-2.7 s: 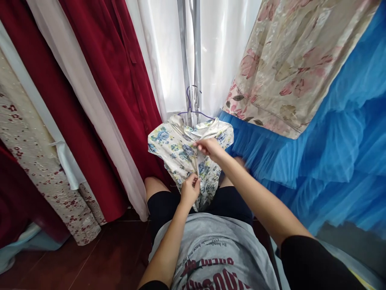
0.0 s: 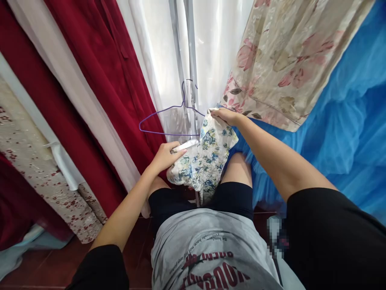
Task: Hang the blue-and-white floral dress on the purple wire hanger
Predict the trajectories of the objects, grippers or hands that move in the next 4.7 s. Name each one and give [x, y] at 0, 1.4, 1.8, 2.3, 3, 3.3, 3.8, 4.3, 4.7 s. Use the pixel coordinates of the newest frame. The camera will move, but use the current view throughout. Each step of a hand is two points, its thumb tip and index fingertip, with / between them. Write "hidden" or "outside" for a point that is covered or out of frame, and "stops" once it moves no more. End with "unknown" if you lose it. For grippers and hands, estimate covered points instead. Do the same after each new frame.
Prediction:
blue-and-white floral dress: [205, 161] [192, 149] [149, 187] [194, 148] [193, 157] [190, 155] [198, 152] [201, 158] [199, 156]
purple wire hanger: [181, 119] [163, 106] [140, 143] [207, 101] [198, 115] stops
left hand: [185, 152]/[178, 156] [163, 113]/[156, 120] [161, 105]/[167, 124] [153, 119]/[169, 123] [178, 172]/[178, 168] [170, 173]/[164, 167] [205, 172]/[207, 173] [201, 150]/[202, 145] [199, 112]/[200, 117]
right hand: [209, 114]/[213, 115] [216, 78]/[206, 98] [187, 156]/[180, 127] [225, 128]/[231, 110] [209, 154]/[213, 152] [197, 163]/[203, 170] [204, 146]/[203, 150] [201, 115]/[199, 119] [200, 119]/[201, 126]

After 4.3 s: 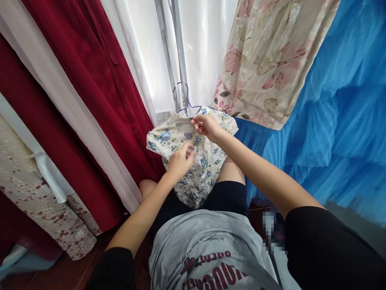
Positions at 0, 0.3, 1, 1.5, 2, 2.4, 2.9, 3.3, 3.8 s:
blue-and-white floral dress: [196, 160] [194, 157] [199, 156] [221, 143] [229, 174] [213, 154] [191, 157] [178, 156] [184, 149]
purple wire hanger: [189, 110] [189, 110] [189, 110] [189, 110] [189, 110] [189, 110] [189, 110] [189, 110] [173, 93]
left hand: [195, 151]/[196, 147] [191, 115]/[193, 119] [167, 158]/[169, 160] [213, 147]/[216, 152] [220, 159]/[224, 168] [191, 148]/[188, 162] [147, 160]/[151, 158] [151, 136]/[157, 135] [161, 125]/[161, 119]
right hand: [194, 118]/[192, 121] [192, 121]/[194, 128] [208, 145]/[208, 150] [214, 155]/[213, 151] [225, 161]/[222, 163] [216, 140]/[213, 147] [199, 129]/[196, 125] [192, 133]/[195, 139] [215, 130]/[227, 112]

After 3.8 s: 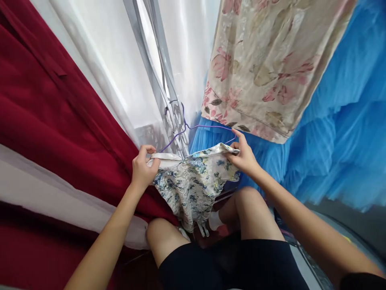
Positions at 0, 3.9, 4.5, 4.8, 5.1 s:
blue-and-white floral dress: [193, 184] [190, 190] [196, 195] [196, 194] [197, 182]
purple wire hanger: [190, 137] [185, 146] stops
left hand: [157, 158]/[156, 150] [204, 211]/[192, 199] [203, 212]/[192, 202] [170, 212]/[159, 219] [213, 210]/[204, 200]
right hand: [222, 151]/[230, 129] [211, 194]/[209, 200] [224, 195]/[226, 205] [223, 204]/[227, 214] [212, 211]/[214, 219]

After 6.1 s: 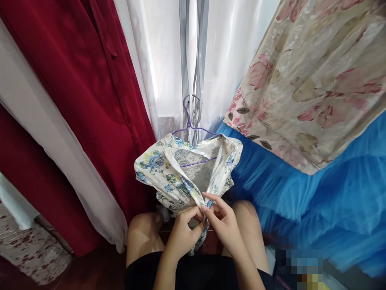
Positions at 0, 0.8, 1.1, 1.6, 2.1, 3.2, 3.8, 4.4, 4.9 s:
blue-and-white floral dress: [189, 180] [191, 180] [190, 178] [191, 179] [191, 177] [203, 183] [198, 180] [193, 173] [200, 188]
left hand: [205, 219]/[203, 224] [205, 221]/[201, 227] [204, 222]/[202, 228] [205, 222]/[203, 227] [204, 223]/[200, 227] [205, 139]/[208, 142] [200, 141]/[202, 144] [135, 130]/[137, 133] unknown
right hand: [203, 204]/[202, 195] [203, 205]/[203, 205] [207, 202]/[207, 206] [207, 203]/[206, 206] [206, 196]/[206, 199] [210, 153]/[209, 151] [205, 156]/[200, 154] [195, 179]/[191, 177] [201, 179]/[199, 180]

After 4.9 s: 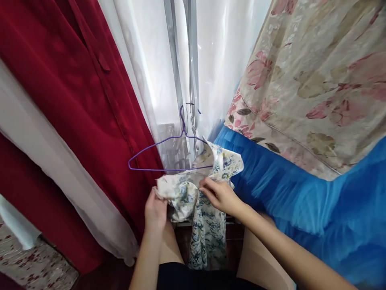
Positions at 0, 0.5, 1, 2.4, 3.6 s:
blue-and-white floral dress: [202, 201] [223, 238] [238, 249] [189, 191] [200, 187]
purple wire hanger: [181, 150] [181, 150] [181, 150] [181, 150] [187, 142]
right hand: [203, 191]/[201, 192] [223, 236]/[217, 224] [242, 226]/[249, 237] [210, 150]/[206, 153] [254, 154]/[246, 167]

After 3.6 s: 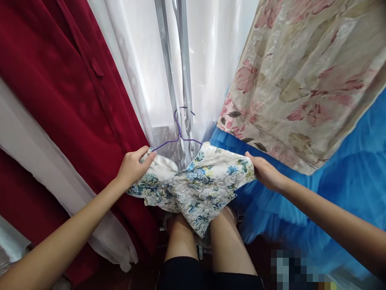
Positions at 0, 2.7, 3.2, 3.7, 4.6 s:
blue-and-white floral dress: [194, 187] [194, 195] [182, 195] [193, 198] [199, 191]
purple wire hanger: [181, 145] [210, 143] [195, 142] [193, 154] [194, 152]
right hand: [242, 154]/[236, 167] [231, 169]/[235, 151] [229, 169]/[227, 143] [233, 178]/[225, 157] [208, 210]/[211, 225]

